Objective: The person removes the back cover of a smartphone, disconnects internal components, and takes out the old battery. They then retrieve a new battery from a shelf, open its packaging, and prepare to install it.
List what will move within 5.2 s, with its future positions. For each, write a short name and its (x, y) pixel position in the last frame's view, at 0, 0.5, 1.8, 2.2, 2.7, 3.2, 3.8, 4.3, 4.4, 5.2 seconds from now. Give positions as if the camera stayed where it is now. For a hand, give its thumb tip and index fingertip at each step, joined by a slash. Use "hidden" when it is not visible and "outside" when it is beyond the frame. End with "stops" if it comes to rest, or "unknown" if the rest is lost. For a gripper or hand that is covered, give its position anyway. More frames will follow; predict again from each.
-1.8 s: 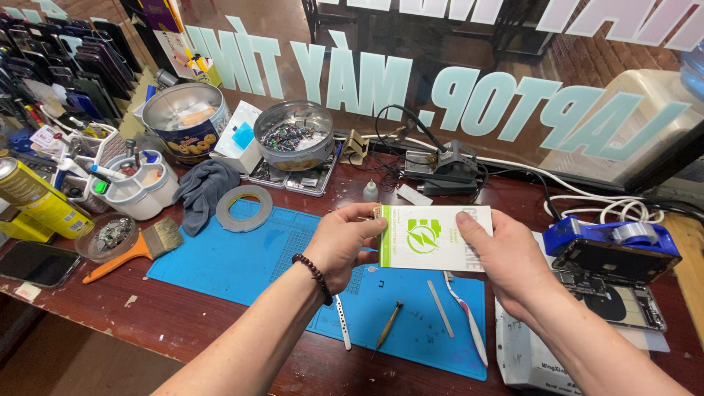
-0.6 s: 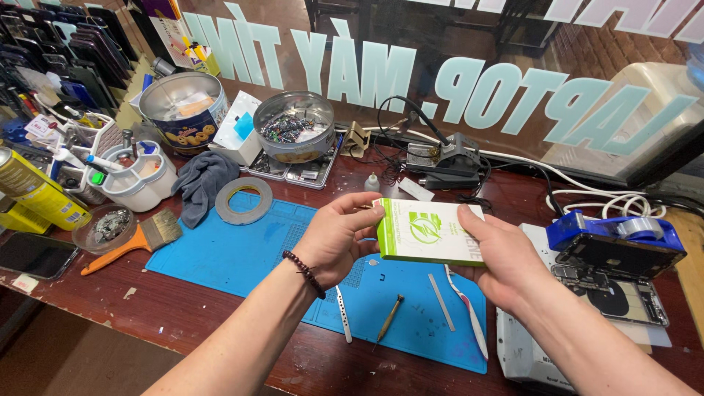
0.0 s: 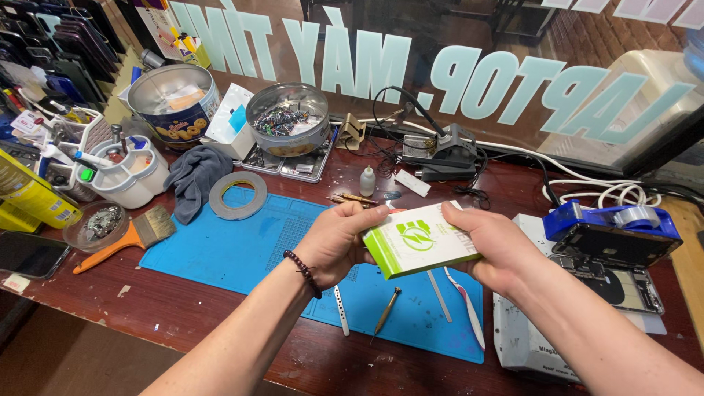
green and white battery box: (420, 239) (413, 210) (453, 221) (466, 215) (391, 210) (404, 212) (367, 236) (266, 231) (253, 239) (260, 250)
black battery with pink adhesive sheet: hidden hidden hidden hidden hidden hidden (408, 245) (409, 238) (407, 239) (382, 229)
clear plastic tray: hidden hidden hidden hidden hidden hidden (421, 242) (400, 234) (398, 233) (381, 211)
left hand: (381, 208)/(374, 219) (436, 216)/(401, 173) (426, 252)/(440, 185) (438, 249)/(438, 174) (412, 257)/(420, 221) (405, 251)/(422, 218) (361, 277)/(392, 203) (283, 220)/(283, 214) (256, 223)/(266, 219) (385, 194)/(400, 202)
right hand: (449, 204)/(436, 214) (407, 228)/(407, 241) (449, 231)/(436, 227) (459, 214)/(460, 191) (455, 208)/(418, 214) (425, 221)/(409, 232) (424, 223)/(408, 231) (433, 228)/(419, 232) (429, 226)/(415, 230) (374, 257)/(382, 222)

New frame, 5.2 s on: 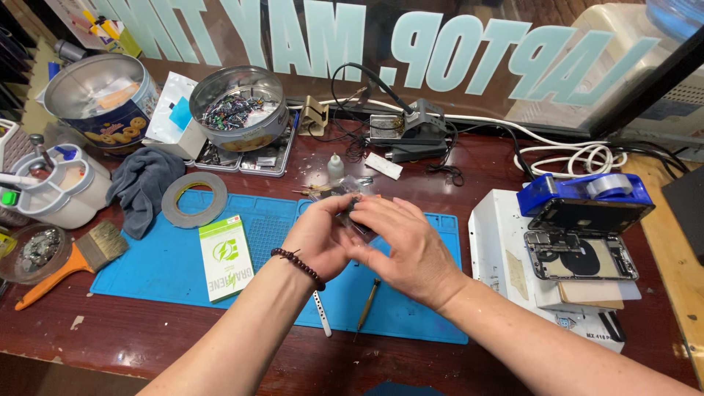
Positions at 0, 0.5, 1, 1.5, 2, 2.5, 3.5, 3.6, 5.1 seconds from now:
black battery with pink adhesive sheet: (356, 220) (374, 203) (363, 199) (391, 190) (389, 206) (374, 209) (393, 211) (392, 211) (380, 230)
clear plastic tray: (352, 205) (367, 185) (346, 182) (341, 212) (242, 249) (240, 266) hidden hidden hidden
left hand: (357, 182)/(373, 188) (369, 203)/(374, 191) (344, 203)/(363, 194) (335, 207)/(340, 210) (237, 241)/(232, 240) (348, 189)/(380, 205) (396, 212)/(400, 209) (396, 211)/(401, 210) (386, 229)/(390, 227)
right hand: (351, 251)/(355, 214) (375, 239)/(399, 194) (365, 227)/(379, 196) (409, 189)/(389, 198) (403, 215)/(394, 211) (390, 229)/(388, 211) (421, 205)/(411, 207) (417, 206)/(409, 210) (404, 232)/(392, 228)

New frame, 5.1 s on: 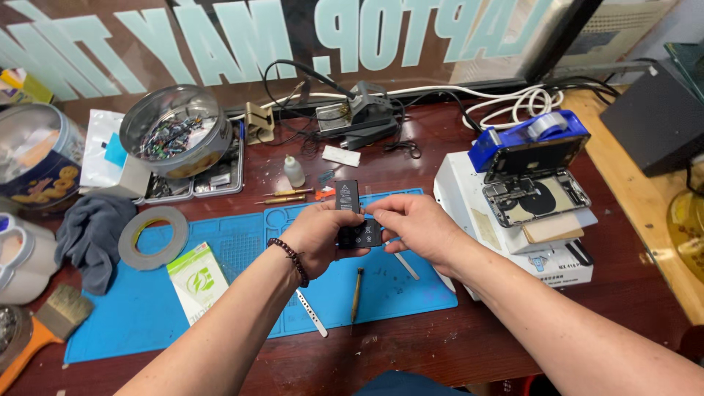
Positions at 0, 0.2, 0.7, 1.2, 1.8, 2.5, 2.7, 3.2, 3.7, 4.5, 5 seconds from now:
black battery with pink adhesive sheet: (354, 218) (364, 211) (437, 166) (430, 171) (408, 158) (386, 167) (394, 165) (405, 171) (407, 175) (395, 171) (394, 172)
small black snips: (579, 253) (579, 253) (579, 253) (561, 242) (561, 152) (494, 190) (499, 148) (487, 142) (477, 144) (481, 195) (470, 196)
left hand: (360, 216)/(364, 213) (370, 212)/(374, 209) (443, 167)/(448, 162) (435, 171)/(432, 163) (404, 158)/(410, 136) (390, 169)/(387, 149) (395, 173)/(399, 148) (404, 180)/(404, 155) (405, 183)/(404, 160) (400, 176)/(396, 158) (400, 178)/(396, 160)
right hand: (378, 214)/(366, 213) (386, 211)/(382, 203) (578, 172)/(577, 176) (534, 233)/(527, 232) (500, 128)/(473, 135) (438, 167)/(429, 182) (443, 149)/(449, 171) (432, 158)/(425, 158) (428, 163)/(425, 164) (439, 180)/(434, 196) (434, 183)/(424, 198)

